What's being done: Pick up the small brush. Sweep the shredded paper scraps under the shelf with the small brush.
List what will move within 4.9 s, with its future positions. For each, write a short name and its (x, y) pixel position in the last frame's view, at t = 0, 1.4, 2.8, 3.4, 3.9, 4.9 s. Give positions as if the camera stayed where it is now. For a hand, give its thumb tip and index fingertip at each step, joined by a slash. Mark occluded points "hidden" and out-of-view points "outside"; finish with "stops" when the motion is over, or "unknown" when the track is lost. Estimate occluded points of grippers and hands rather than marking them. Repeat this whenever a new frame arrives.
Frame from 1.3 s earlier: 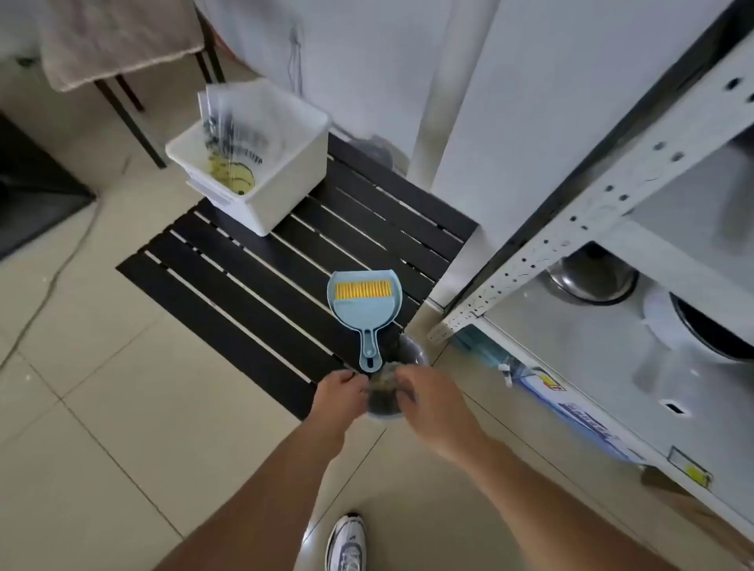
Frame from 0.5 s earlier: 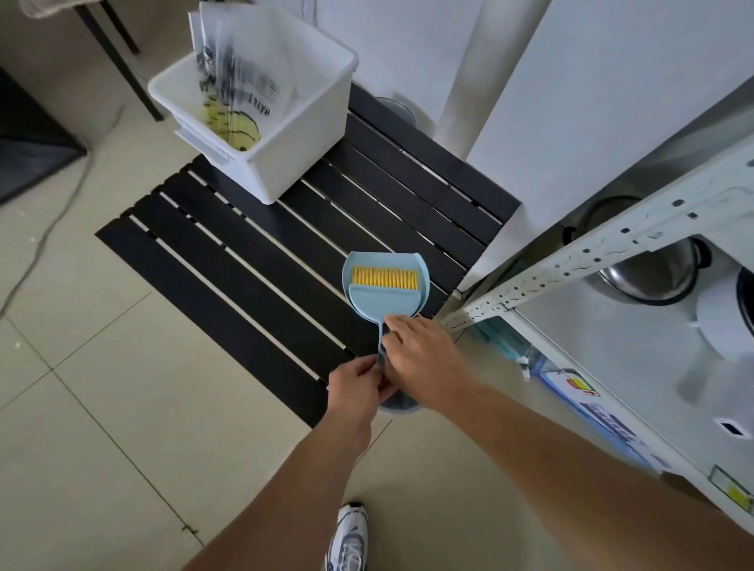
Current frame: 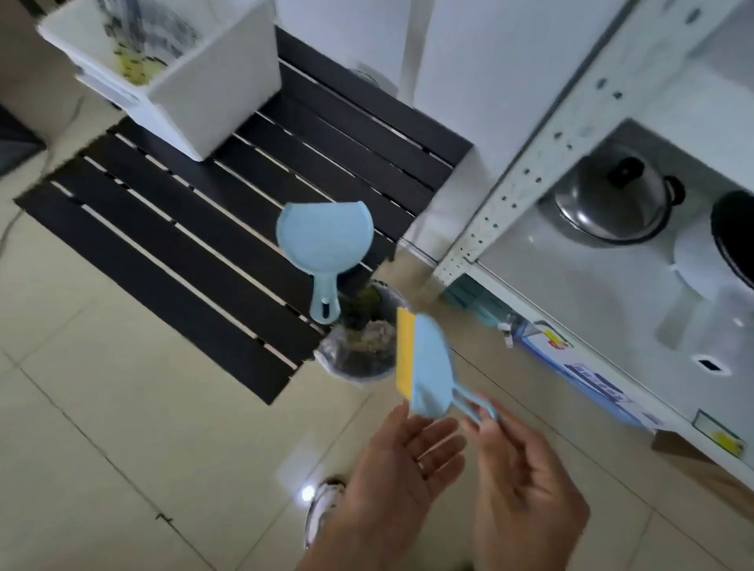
small blue brush with yellow bristles: (426, 365) (537, 314) (525, 328) (524, 324) (519, 334) (545, 425)
white shredded paper scraps: (507, 333) (507, 333) (495, 343) (495, 345) (486, 352) (472, 385)
left hand: (415, 405)/(445, 418) (571, 308)/(567, 300) (574, 304)/(579, 290) (572, 304)/(576, 290) (571, 303)/(575, 291) (579, 319)/(577, 306)
right hand: (487, 426)/(488, 401) (532, 320)/(534, 317) (526, 344)/(522, 339) (527, 340)/(522, 338) (527, 349)/(522, 349) (553, 434)/(546, 431)

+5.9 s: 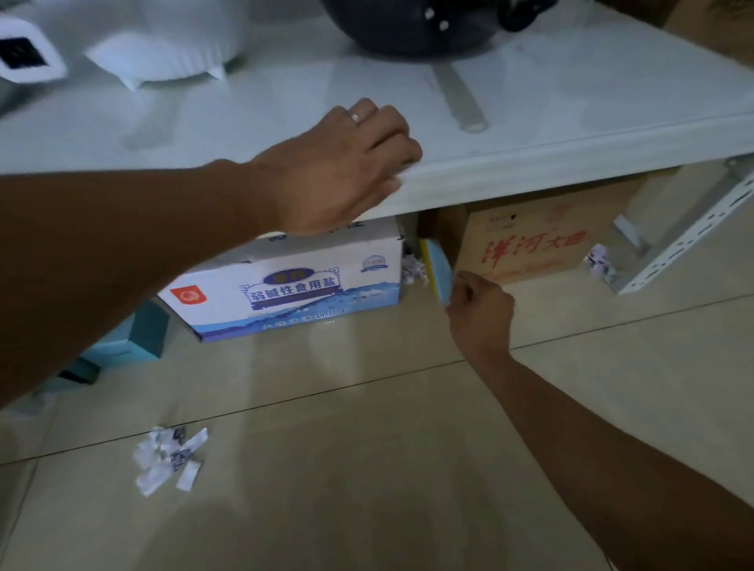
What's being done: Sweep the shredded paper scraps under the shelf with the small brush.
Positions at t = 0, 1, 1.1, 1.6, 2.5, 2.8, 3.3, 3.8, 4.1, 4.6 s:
small blue brush with yellow bristles: (437, 271) hidden hidden (425, 239) (429, 286) (428, 260) (422, 300) (444, 349) (538, 360) (474, 276)
left hand: (401, 172)/(413, 144) (400, 174)/(414, 149) (399, 175)/(413, 150) (402, 176)/(412, 151) (402, 178)/(411, 150) (401, 177)/(413, 149) (400, 175)/(413, 148) (402, 176)/(416, 149) (407, 181)/(415, 153) (463, 171)/(474, 145)
right hand: (462, 283)/(450, 286) (423, 237)/(418, 236) (422, 239)/(419, 239) (437, 252)/(428, 254) (463, 290)/(451, 300) (446, 271)/(439, 278) (445, 308)/(441, 311) (468, 357)/(472, 371) (580, 382)/(559, 379) (500, 296)/(484, 292)

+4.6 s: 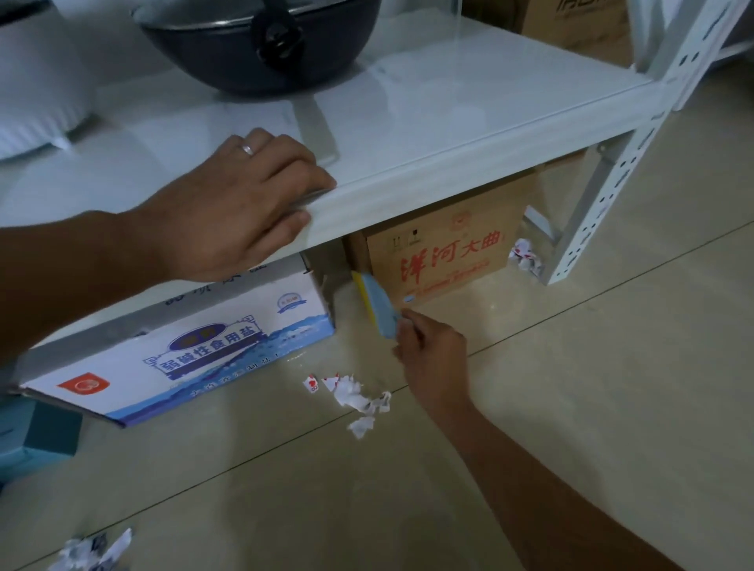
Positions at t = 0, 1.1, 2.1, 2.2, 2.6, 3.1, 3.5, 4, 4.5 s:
small blue brush with yellow bristles: (378, 305) (341, 271) (344, 273) (335, 275) (331, 273) (334, 278) (324, 299) (336, 358) (322, 378)
right hand: (407, 321)/(393, 319) (359, 281)/(356, 286) (362, 289)/(359, 289) (355, 286)/(352, 295) (351, 284)/(348, 291) (354, 278)/(354, 282) (331, 298)/(338, 299) (349, 341)/(356, 348) (349, 415)/(342, 402)

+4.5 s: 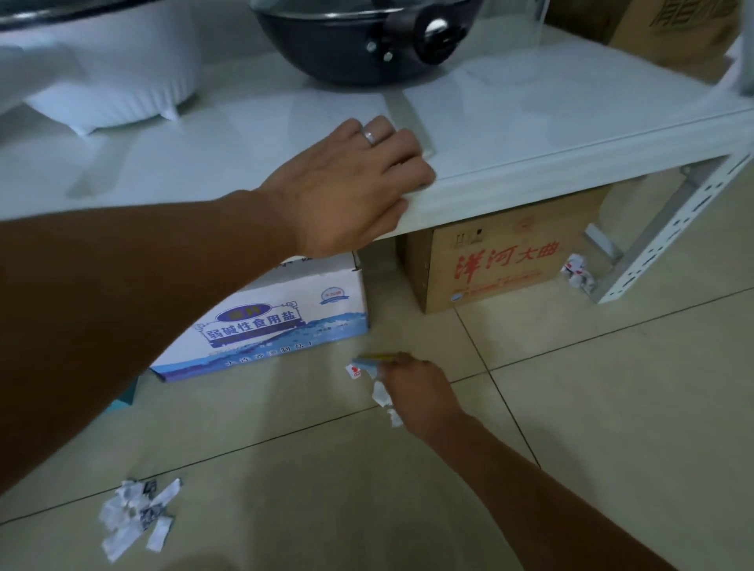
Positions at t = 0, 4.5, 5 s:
small blue brush with yellow bristles: (373, 363) (591, 277) (598, 289)
right hand: (397, 402)/(391, 388) (621, 277)/(618, 296) (634, 290)/(634, 307)

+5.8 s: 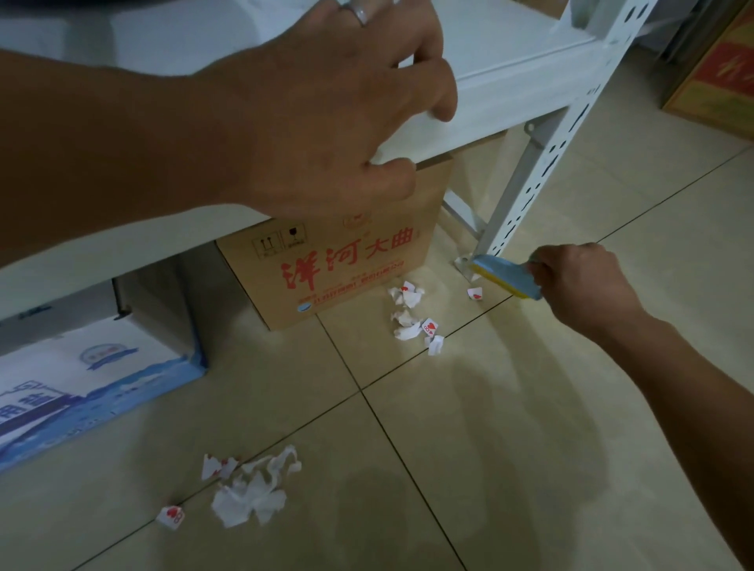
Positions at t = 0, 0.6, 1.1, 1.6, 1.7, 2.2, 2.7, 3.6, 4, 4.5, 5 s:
small blue brush with yellow bristles: (504, 277) (454, 283) (375, 335) (410, 351) (363, 405) (329, 532) (193, 542) outside outside outside outside
white shredded paper scraps: (251, 491) (251, 491) (251, 491) (251, 491) (251, 491) (268, 500) (238, 534) outside outside outside outside
left hand: (417, 147)/(439, 78) (416, 146)/(442, 80) (409, 145)/(437, 87) (68, 546)/(139, 437) outside outside outside outside outside outside outside
right hand: (552, 275)/(545, 283) (484, 287)/(480, 294) (418, 347)/(404, 343) (442, 370)/(440, 368) (398, 408)/(405, 420) (350, 508)/(371, 533) (212, 542)/(231, 548) outside outside outside outside

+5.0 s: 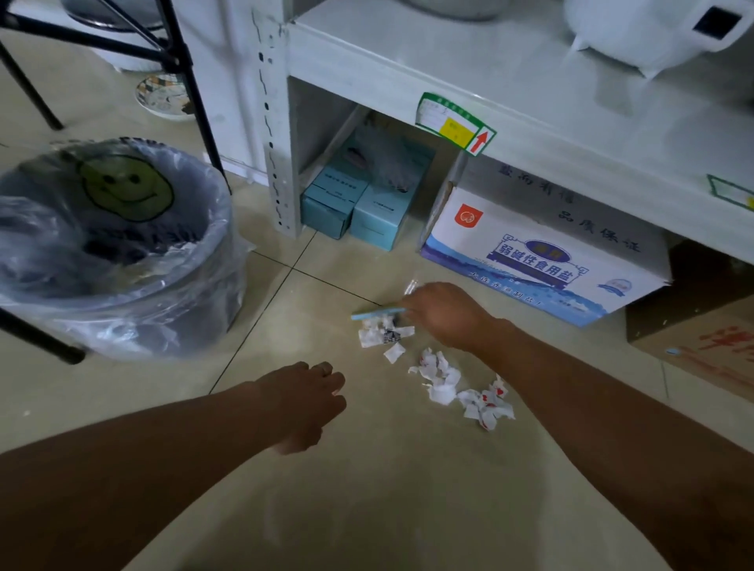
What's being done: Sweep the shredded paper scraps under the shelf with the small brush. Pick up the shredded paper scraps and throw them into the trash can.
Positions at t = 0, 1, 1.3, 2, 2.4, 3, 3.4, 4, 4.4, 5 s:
small blue brush with yellow bristles: (378, 313) (518, 408) (563, 404) (557, 413) stops
white shredded paper scraps: (438, 374) (437, 394) (441, 396) (441, 394) (434, 400) (416, 358) (245, 213) (154, 247) (154, 247) hidden
left hand: (327, 423)/(337, 396) (342, 416)/(354, 390) (369, 403)/(377, 379) (394, 414)/(426, 344) (423, 398)/(443, 369) (398, 372)/(406, 353) (214, 217)/(217, 204) (116, 198)/(125, 155) (358, 346)/(368, 325) (431, 429)/(438, 411)
right hand: (408, 312)/(408, 317) (544, 399)/(563, 430) (584, 448)/(583, 448) (478, 470)/(492, 382) (437, 403)/(444, 384) (418, 366)/(417, 363) (220, 220)/(223, 211) (177, 200)/(151, 168) (439, 354)/(438, 356) (445, 433)/(447, 435)

